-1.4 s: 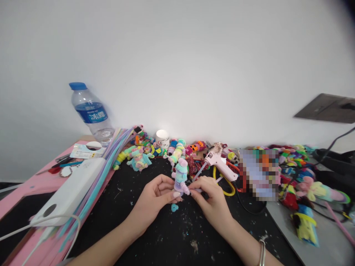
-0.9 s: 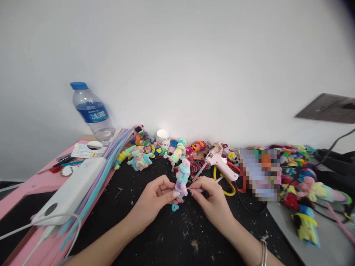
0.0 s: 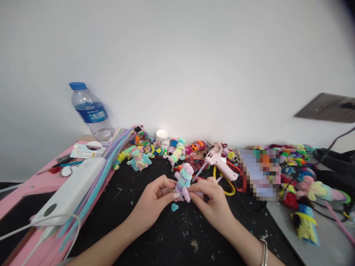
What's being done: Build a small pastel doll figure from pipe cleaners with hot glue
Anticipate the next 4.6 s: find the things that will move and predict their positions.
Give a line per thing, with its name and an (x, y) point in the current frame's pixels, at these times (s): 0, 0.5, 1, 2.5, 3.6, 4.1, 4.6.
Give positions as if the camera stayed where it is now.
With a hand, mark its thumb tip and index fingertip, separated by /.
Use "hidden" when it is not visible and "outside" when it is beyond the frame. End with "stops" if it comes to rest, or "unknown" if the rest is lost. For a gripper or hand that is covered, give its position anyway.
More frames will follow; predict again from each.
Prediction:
pastel pipe cleaner doll with long pink stem: (184, 182) (185, 182) (186, 184) (164, 160) (170, 163) stops
pink hot glue gun: (219, 160) (219, 160) (219, 160) (220, 158) (200, 186) stops
left hand: (181, 194)/(176, 193) (180, 194)/(175, 194) (179, 194)/(175, 196) (162, 174)/(164, 169) (169, 178)/(170, 170) (166, 178)/(168, 170) (165, 178)/(167, 167)
right hand: (188, 191)/(186, 195) (188, 191)/(186, 198) (186, 193)/(192, 206) (218, 167)/(220, 156) (196, 193)/(205, 197) (197, 191)/(206, 196) (198, 190)/(206, 196)

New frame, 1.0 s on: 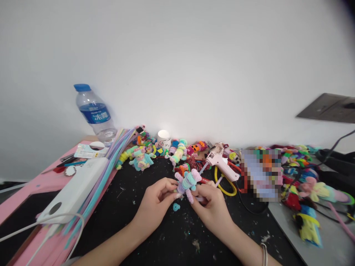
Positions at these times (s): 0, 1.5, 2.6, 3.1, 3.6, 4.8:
pastel pipe cleaner doll with long pink stem: (187, 183) (165, 159) (171, 163) (170, 162) (170, 161) (176, 164)
pink hot glue gun: (220, 160) (222, 158) (201, 185) (201, 184) (202, 183) (204, 164)
left hand: (181, 193)/(176, 195) (163, 173)/(165, 169) (170, 177)/(171, 170) (168, 178)/(170, 169) (167, 177)/(169, 167) (173, 179)/(173, 176)
right hand: (188, 192)/(194, 206) (219, 166)/(221, 156) (197, 193)/(206, 197) (198, 191)/(208, 196) (199, 189)/(207, 196) (197, 186)/(198, 170)

